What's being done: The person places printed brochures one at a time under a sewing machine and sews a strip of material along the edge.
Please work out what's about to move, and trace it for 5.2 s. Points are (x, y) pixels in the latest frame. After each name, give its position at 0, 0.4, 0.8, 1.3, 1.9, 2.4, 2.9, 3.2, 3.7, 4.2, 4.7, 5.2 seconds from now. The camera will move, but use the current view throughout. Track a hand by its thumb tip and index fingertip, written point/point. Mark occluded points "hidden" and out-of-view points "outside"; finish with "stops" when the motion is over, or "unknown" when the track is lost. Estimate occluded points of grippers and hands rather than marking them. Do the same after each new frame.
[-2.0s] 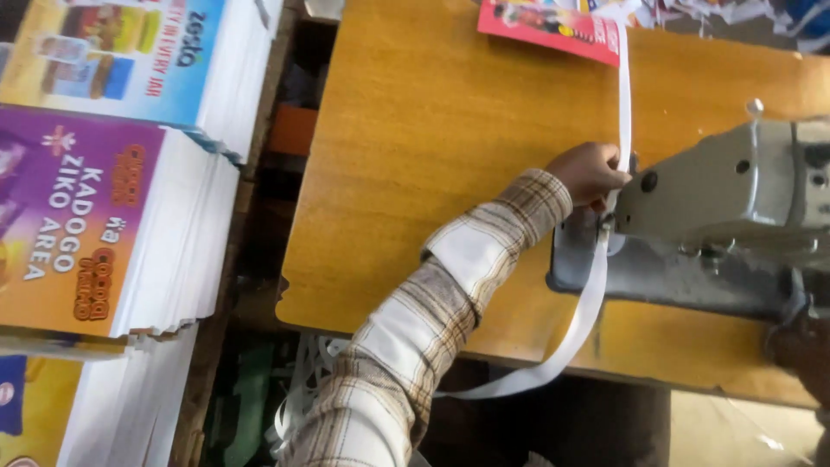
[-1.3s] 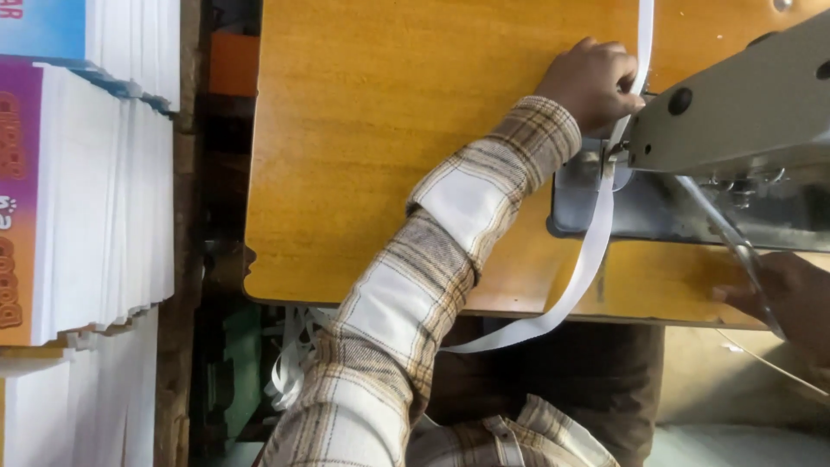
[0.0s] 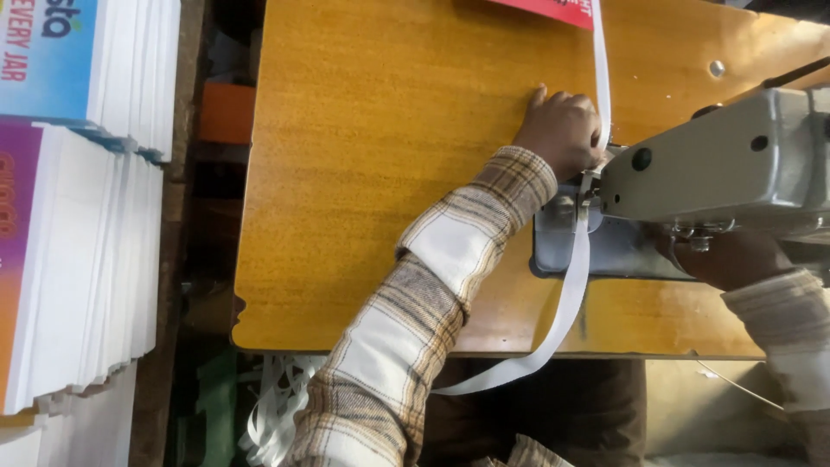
metal scissors with gray handles: (674, 249) (664, 257) (705, 269) (734, 276) (764, 291) stops
long white ribbon strip: (577, 275) (561, 282) (548, 285) (533, 266) (546, 286) (562, 287) (561, 304) (553, 272) (549, 279) (551, 288) (545, 280) (549, 274)
pinkish-red brochure: (551, 9) outside outside stops
left hand: (608, 149)/(589, 150) (598, 151)/(585, 147) (591, 105)/(567, 58) (614, 280)/(579, 272) (588, 389)/(590, 369) (581, 458)/(561, 436) (613, 327)/(617, 284) (608, 329)/(604, 277) (599, 330)/(589, 286) (614, 364)/(591, 309) (611, 355)/(590, 308) (598, 322)/(593, 282)
right hand: (673, 204)/(674, 185) (657, 239)/(659, 206) (688, 281)/(704, 286) (721, 318)/(739, 306) (642, 389)/(642, 347) (596, 382)/(605, 344) (592, 396)/(604, 360) (598, 398)/(604, 361) (602, 400)/(605, 368) (597, 416)/(599, 375) (600, 415)/(599, 371) (602, 392)/(606, 355)

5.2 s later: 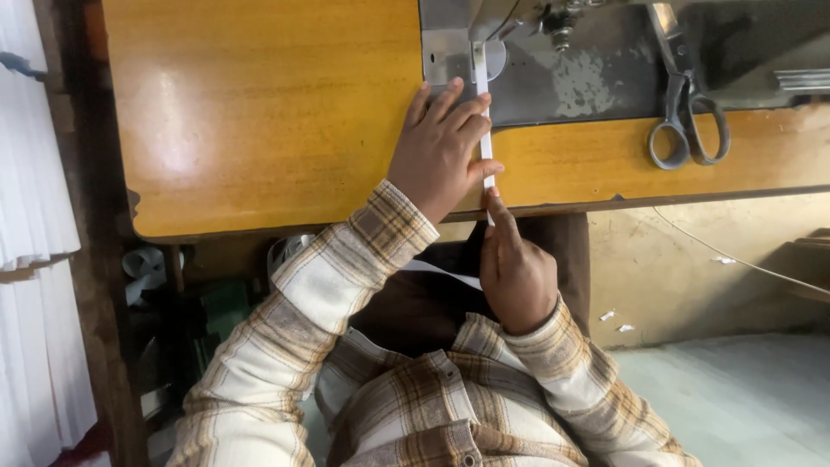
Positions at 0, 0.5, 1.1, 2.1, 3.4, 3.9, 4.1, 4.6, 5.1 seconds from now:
long white ribbon strip: (486, 147) (487, 161) (485, 164) (483, 143) hidden (484, 146) (488, 150) (493, 160) (497, 179)
red Sachet ketchup brochure: hidden hidden hidden hidden hidden hidden hidden (364, 156) (404, 178)
left hand: (500, 168)/(488, 123) (499, 146)/(486, 111) (504, 180)/(491, 140) (488, 150)/(477, 110) unknown

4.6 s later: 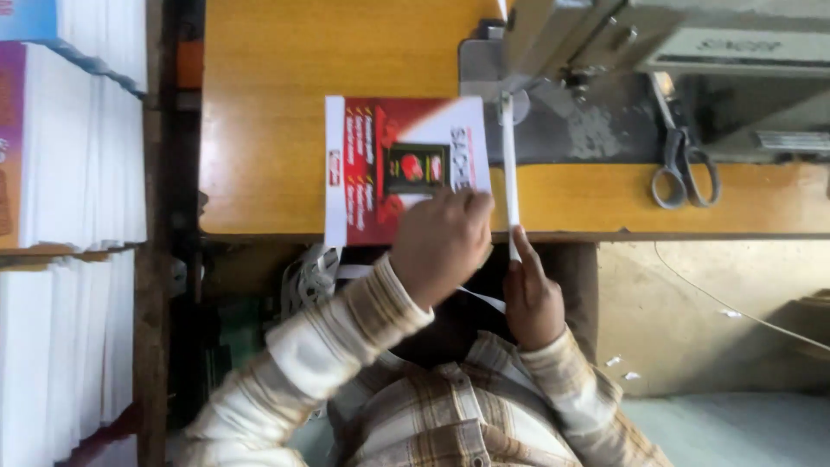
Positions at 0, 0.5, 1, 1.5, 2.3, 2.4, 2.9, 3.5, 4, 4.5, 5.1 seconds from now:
long white ribbon strip: (511, 182) (514, 199) (512, 206) (509, 195) (509, 175) (510, 177) (512, 200) (513, 199) (510, 193) stops
red Sachet ketchup brochure: (405, 170) (434, 193) (430, 185) (428, 180) (428, 149) (430, 148) (432, 156) (433, 156) (433, 146) (431, 150) (430, 152)
left hand: (481, 215)/(479, 214) (507, 264)/(502, 255) (496, 206)/(527, 169) (523, 223)/(509, 181) (519, 194)/(507, 156) (517, 198)/(508, 160) (506, 213)/(510, 198) (502, 212)/(518, 194) (505, 212)/(507, 204) (497, 229)/(507, 219) (500, 233)/(509, 219)
right hand: (514, 267)/(512, 225) (531, 265)/(522, 231) (515, 272)/(520, 236) (511, 272)/(507, 236) (512, 254)/(511, 216) (510, 251)/(511, 212) (512, 263)/(514, 227) (503, 268)/(513, 232) (509, 262)/(512, 224) stops

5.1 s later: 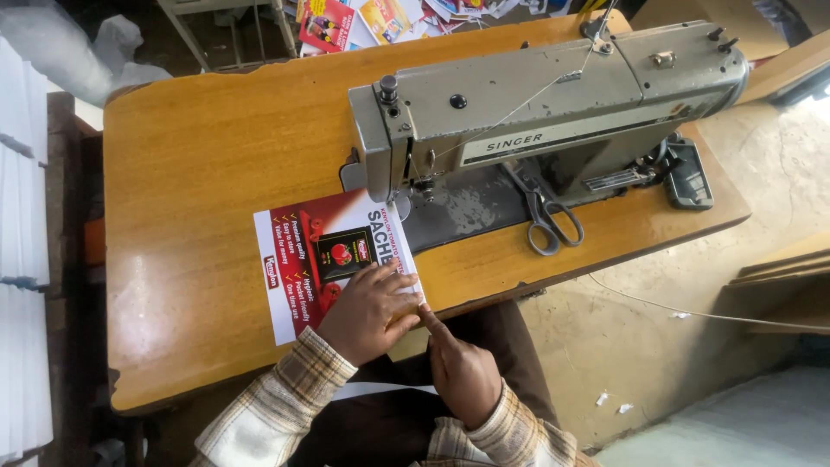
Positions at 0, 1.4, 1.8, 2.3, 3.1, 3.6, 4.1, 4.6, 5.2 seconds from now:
long white ribbon strip: (414, 275) (411, 274) (408, 266) (400, 246) (419, 301) (421, 301) (420, 302) (414, 294) (415, 293)
red Sachet ketchup brochure: (335, 265) (332, 245) (328, 232) (323, 219) (324, 218) (325, 221) (326, 222) (320, 210) (318, 191)
left hand: (416, 318)/(422, 302) (418, 306)/(417, 290) (412, 294)/(409, 277) (399, 273)/(400, 256) (420, 282)/(411, 262) (432, 319)/(420, 291) (433, 322)/(421, 306) (436, 314)/(415, 292) (426, 286)/(407, 268)
right hand: (436, 342)/(425, 307) (432, 331)/(414, 296) (426, 311)/(407, 282) (419, 292)/(407, 265) (439, 357)/(425, 320) (450, 375)/(437, 341) (449, 378)/(435, 340) (441, 368)/(424, 333) (436, 349)/(421, 313)

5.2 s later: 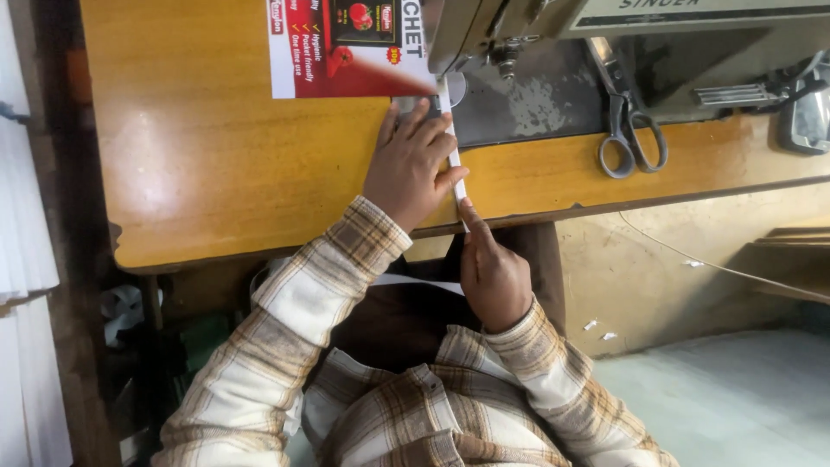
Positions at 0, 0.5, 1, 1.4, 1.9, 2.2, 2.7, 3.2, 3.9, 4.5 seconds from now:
long white ribbon strip: (458, 175) (457, 185) (451, 162) (451, 164) (453, 171) (458, 169) (460, 192) (460, 182) stops
red Sachet ketchup brochure: (353, 29) (343, 13) stops
blue and yellow Zesta brochure: hidden hidden outside outside outside (246, 182) (372, 215) (373, 197) (368, 201) (370, 191)
left hand: (471, 170)/(450, 146) (462, 162)/(449, 138) (103, 89)/outside outside outside (323, 187)/(317, 199) (463, 270)/(446, 262) (438, 220)/(436, 211) (449, 189)/(460, 140) (470, 205)/(451, 161)
right hand: (472, 241)/(464, 197) (471, 258)/(463, 215) (474, 256)/(470, 223) (475, 258)/(470, 225) (473, 268)/(472, 233) (475, 269)/(475, 232) (475, 260)/(470, 222) (475, 260)/(472, 223) (464, 265)/(463, 224) (468, 268)/(458, 228)

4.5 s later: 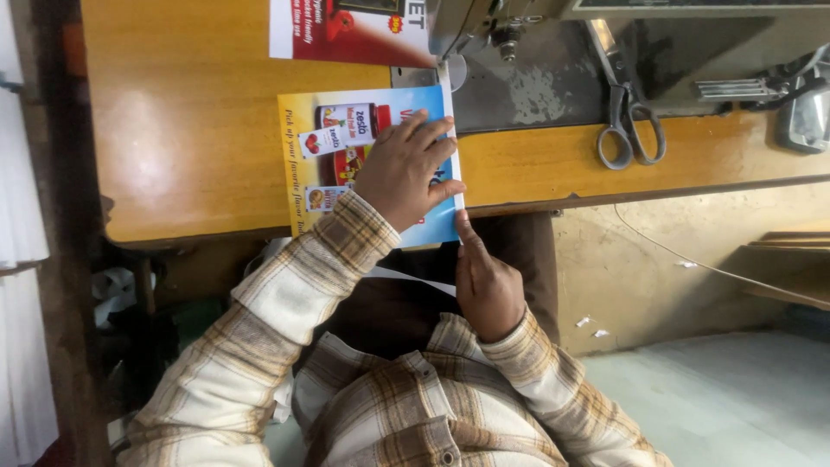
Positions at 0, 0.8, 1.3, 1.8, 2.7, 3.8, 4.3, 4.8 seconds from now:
long white ribbon strip: (455, 162) (451, 156) (450, 140) (448, 120) (446, 97) (454, 177) (455, 183) (463, 186)
blue and yellow Zesta brochure: (370, 167) (361, 133) (360, 111) (358, 83) (347, 31) (350, 67) (354, 42) (370, 40)
left hand: (469, 190)/(452, 145) (464, 193)/(453, 161) (462, 178)/(451, 151) (442, 166)/(453, 158) (436, 119)/(444, 111) (460, 149)/(448, 123) (461, 151)/(450, 118) (471, 148)/(455, 116)
right hand: (465, 252)/(456, 212) (464, 245)/(453, 203) (463, 228)/(454, 187) (460, 203)/(450, 168) (457, 147)/(446, 128) (461, 253)/(464, 214) (465, 256)/(458, 212) (476, 241)/(476, 199)

